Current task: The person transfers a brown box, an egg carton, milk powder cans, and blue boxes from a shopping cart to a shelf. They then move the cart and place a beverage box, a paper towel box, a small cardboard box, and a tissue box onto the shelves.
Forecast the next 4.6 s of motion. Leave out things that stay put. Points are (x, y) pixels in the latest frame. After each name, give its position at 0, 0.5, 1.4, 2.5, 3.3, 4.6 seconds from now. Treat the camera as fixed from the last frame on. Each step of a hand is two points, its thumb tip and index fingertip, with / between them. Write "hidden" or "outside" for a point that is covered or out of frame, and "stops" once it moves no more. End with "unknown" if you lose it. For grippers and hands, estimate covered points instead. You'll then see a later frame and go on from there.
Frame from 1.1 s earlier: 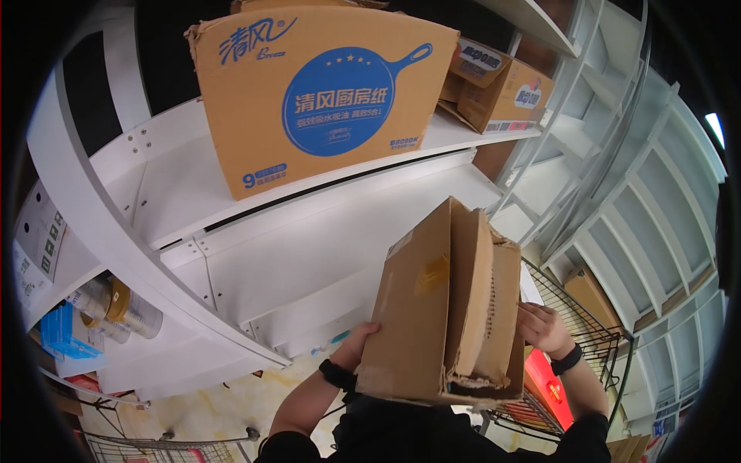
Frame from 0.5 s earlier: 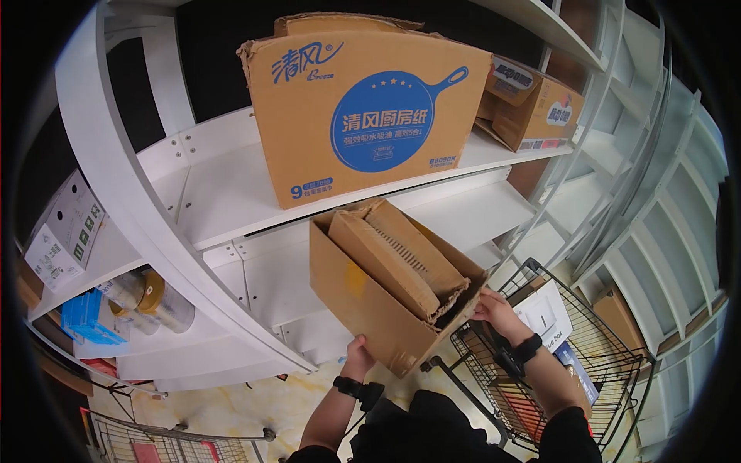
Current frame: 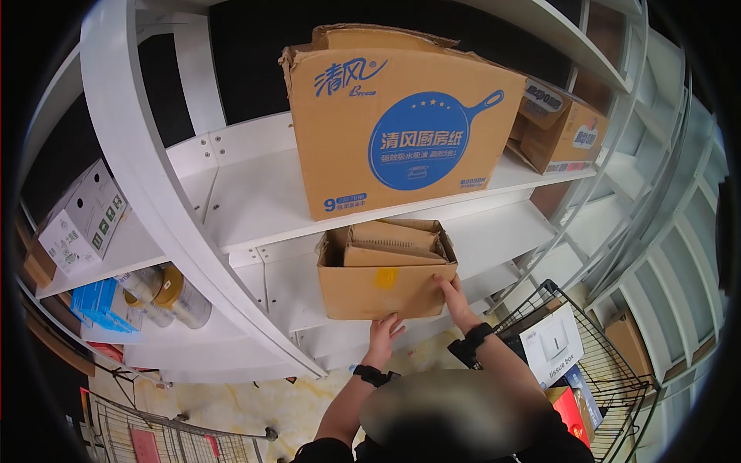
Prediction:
small open brown cardboard box with yellow tape: (386, 272) (388, 269) (468, 231) (535, 217) (529, 215) (529, 215)
white and black tissue box: (551, 344) (551, 344) (551, 344) (551, 344) (551, 344) (562, 331)
left hand: (392, 317)/(387, 310) (362, 318)/(337, 295) (405, 311)/(402, 281) (402, 303)/(403, 281) unknown
right hand: (439, 275)/(440, 266) (443, 260)/(453, 261) (444, 244)/(445, 223) (520, 216)/(522, 204) (545, 250)/(555, 225) (565, 363)/(563, 369)

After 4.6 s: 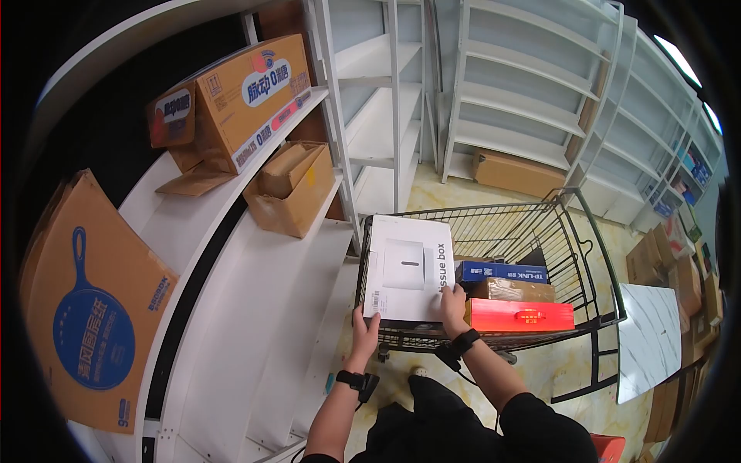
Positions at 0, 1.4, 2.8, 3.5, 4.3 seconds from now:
white and black tissue box: (410, 267) (214, 359) (224, 351) (217, 351) (217, 351)
left hand: (376, 315)/(367, 305) (204, 408)/(186, 400) (240, 409)/(216, 407) (314, 421)/(287, 412) (402, 356)/(373, 338)
right hand: (445, 287)/(451, 287) (252, 375)/(251, 376) (250, 336)/(254, 311) (390, 344)/(385, 323) (562, 339)/(570, 329)

